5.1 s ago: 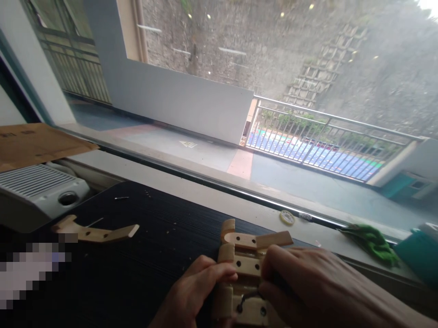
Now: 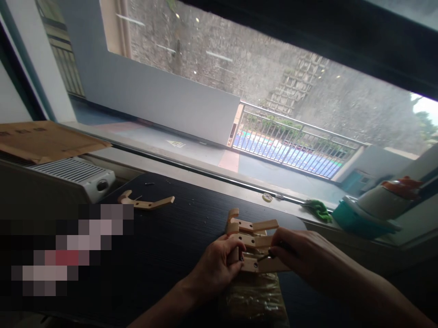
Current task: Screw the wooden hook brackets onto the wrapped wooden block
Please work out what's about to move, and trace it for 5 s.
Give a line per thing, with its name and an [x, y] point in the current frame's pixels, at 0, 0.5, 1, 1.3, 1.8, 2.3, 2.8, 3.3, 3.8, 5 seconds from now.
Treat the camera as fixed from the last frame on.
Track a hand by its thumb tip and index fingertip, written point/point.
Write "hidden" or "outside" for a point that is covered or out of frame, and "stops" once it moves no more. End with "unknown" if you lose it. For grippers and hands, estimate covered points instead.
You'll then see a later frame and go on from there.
left hand: [239, 264]/[246, 257] [240, 263]/[246, 257] [239, 263]/[245, 258] [240, 262]/[247, 256] [239, 262]/[246, 257] [239, 262]/[246, 257] [240, 263]/[246, 257] [240, 262]/[248, 257] [240, 262]/[247, 257] [258, 316]/[266, 289]
right hand: [272, 246]/[279, 257] [271, 253]/[275, 262] [275, 247]/[273, 254] [267, 243]/[274, 251] [272, 247]/[280, 258] [266, 243]/[271, 255] [262, 243]/[271, 253] [266, 247]/[269, 257] [273, 247]/[275, 258] [276, 254]/[277, 262]

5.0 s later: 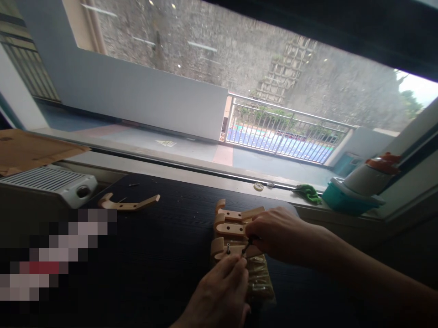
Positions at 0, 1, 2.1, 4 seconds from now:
dark-handled screwdriver: [250, 241] hidden [278, 230] hidden
left hand: [244, 299]/[252, 273] [234, 289]/[247, 270] [216, 276]/[220, 264] [217, 256]/[216, 237]

